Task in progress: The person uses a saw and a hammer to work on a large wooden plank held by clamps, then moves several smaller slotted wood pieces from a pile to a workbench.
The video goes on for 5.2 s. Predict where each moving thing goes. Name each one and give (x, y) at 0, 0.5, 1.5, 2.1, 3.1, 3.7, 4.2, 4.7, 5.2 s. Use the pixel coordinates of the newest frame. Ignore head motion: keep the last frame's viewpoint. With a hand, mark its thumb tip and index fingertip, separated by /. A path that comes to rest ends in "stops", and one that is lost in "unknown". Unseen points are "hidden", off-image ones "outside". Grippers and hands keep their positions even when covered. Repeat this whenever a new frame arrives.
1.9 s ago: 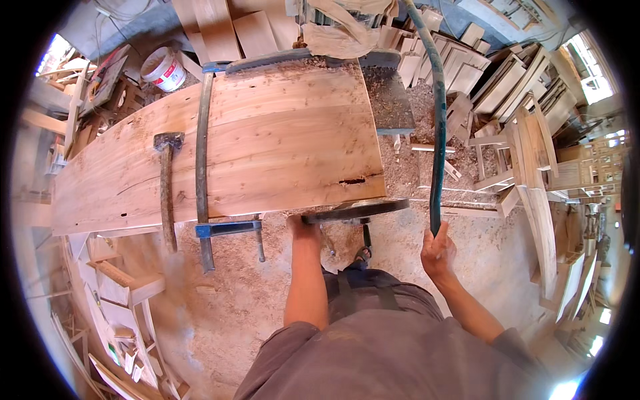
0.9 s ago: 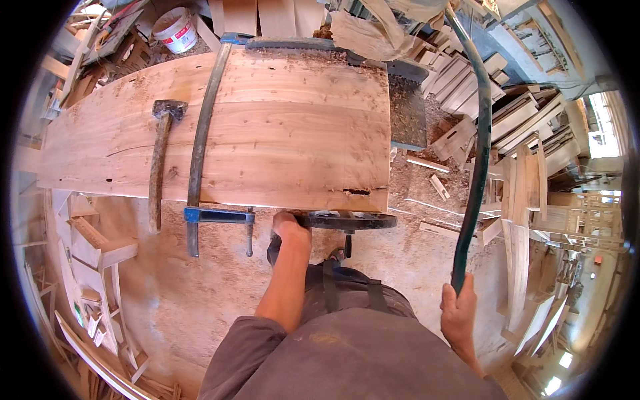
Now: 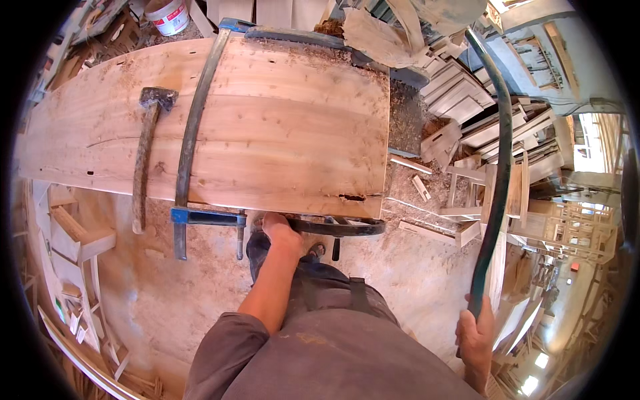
long dark green machine lever: (505, 155) (506, 149) (461, 145) (571, 145) (457, 145) (465, 156) (540, 208) hidden hidden
left hand: (275, 202)/(277, 205) (276, 200)/(279, 203) (276, 199)/(281, 200) (273, 198)/(277, 199) (278, 196)/(281, 201) (286, 184)/(292, 185) (271, 192)/(278, 192) (235, 237)/(238, 237) (228, 324)/(231, 324)
right hand: (467, 311)/(467, 298) (462, 315)/(465, 304) (409, 273)/(413, 267) (566, 351)/(585, 303) (398, 255)/(412, 239) (414, 255)/(426, 241) (503, 303)/(523, 277) (453, 283)/(458, 259) (344, 304)/(340, 295)

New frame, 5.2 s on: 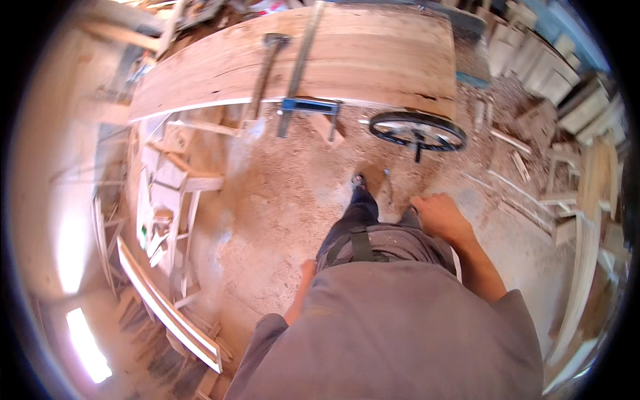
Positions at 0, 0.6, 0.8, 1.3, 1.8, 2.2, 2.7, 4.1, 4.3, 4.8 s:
wooden-handled hammer: (264, 72) (264, 72) (264, 72) (262, 73) (272, 71) (243, 111) (231, 100) (245, 116) (252, 108) (246, 188)
blue steel bar clamp: (300, 68) (300, 68) (300, 68) (300, 68) (300, 68) (300, 68) hidden (293, 70) (272, 78) (286, 139)
left hand: (309, 259)/(312, 260) (281, 229)/(278, 223) (259, 226)/(256, 220) (256, 218)/(255, 212) (204, 89)/(204, 83) (303, 52)/(314, 38) unknown
right hand: (423, 216)/(420, 206) (302, 159)/(300, 150) (275, 134)/(280, 129) (254, 100)/(253, 102) (271, 105)/(283, 101) (230, 131)/(245, 131) (234, 102)/(240, 106) (239, 115)/(246, 120) (233, 114)/(247, 110) (231, 181)/(241, 181)

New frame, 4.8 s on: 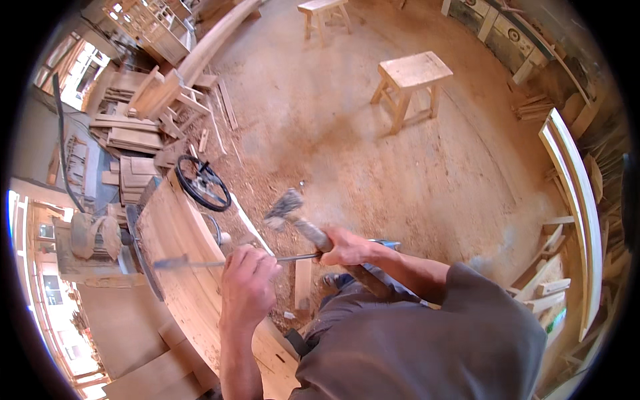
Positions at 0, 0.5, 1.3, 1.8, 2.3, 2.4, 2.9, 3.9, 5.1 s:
large slotted wooden plank: (212, 310) (212, 310) (212, 310) (212, 310) (212, 310) (212, 310) (212, 310) outside outside
wooden-handled hammer: (318, 238) (407, 192) (452, 262) (453, 240) hidden hidden hidden hidden hidden
blue steel bar clamp: (280, 260) (374, 185) (385, 198) stops
right hand: (324, 257)/(319, 250) (404, 201)/(405, 197) (443, 278)/(446, 278) (461, 256)/(466, 258) (421, 215)/(420, 214) (407, 215)/(405, 214) (328, 282)/(322, 276) (217, 328)/(212, 326) (238, 378)/(240, 368)

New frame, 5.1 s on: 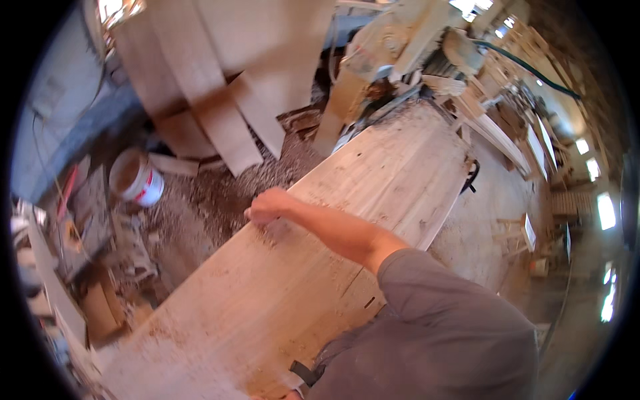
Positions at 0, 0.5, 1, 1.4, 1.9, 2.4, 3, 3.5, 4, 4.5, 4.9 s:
large slotted wooden plank: (295, 280) (303, 282) (298, 290) (302, 280) (327, 277) (319, 284) (312, 295) (307, 316) (299, 330) (299, 337) (326, 336)
left hand: (234, 364)/(236, 349) (203, 334)/(212, 321) (193, 333)/(203, 322) (179, 330)/(189, 323) (159, 308)/(165, 306) (166, 302)/(172, 302) (160, 313)/(167, 313) (154, 329)/(161, 327) (147, 342)/(154, 340) (134, 357)/(139, 352) (139, 355)/(143, 349)
right hand: (253, 215)/(264, 216) (249, 219)/(260, 221) (245, 222)/(256, 224) (399, 262)/(414, 254) (355, 305)/(350, 298) (355, 305)/(345, 301) (348, 316)/(336, 313) (342, 330)/(330, 325) (338, 341)/(327, 336) (335, 342)/(326, 339) (350, 341)/(343, 337)

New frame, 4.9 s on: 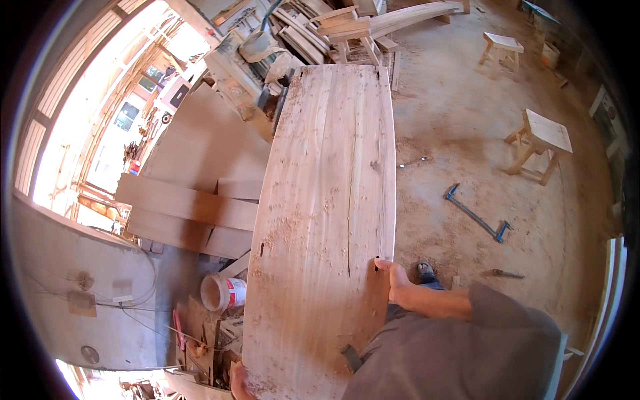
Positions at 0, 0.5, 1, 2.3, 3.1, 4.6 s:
large slotted wooden plank: (318, 265) (366, 237) (449, 227) (497, 137) (492, 117) (509, 97)
left hand: (241, 361)/(251, 363) (254, 310)/(260, 314) (295, 241)/(293, 249) (423, 88)/(414, 94) (462, 68)/(455, 71) (497, 72)/(490, 73)
right hand: (377, 262)/(372, 264) (414, 249)/(408, 252) (467, 256)/(460, 258) (531, 189)/(526, 188) (526, 181)/(522, 178) (523, 146)/(518, 149)

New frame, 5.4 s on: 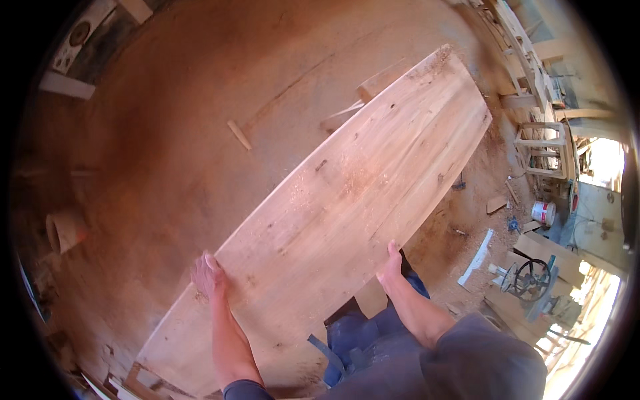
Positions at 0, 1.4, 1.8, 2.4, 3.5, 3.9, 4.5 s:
large slotted wooden plank: (315, 235) (315, 194) (292, 133) stops
left hand: (213, 257)/(212, 257) (322, 312)/(313, 305) (385, 349)/(376, 346) (420, 327)/(410, 325) (422, 327)/(413, 324) (460, 246)/(447, 243) (468, 170)/(457, 167)
right hand: (392, 240)/(381, 236) (415, 267)/(412, 257) (460, 217)/(461, 218) (463, 206)/(455, 198) (492, 223)/(490, 221) (513, 189)/(511, 188) (516, 207)/(516, 208)

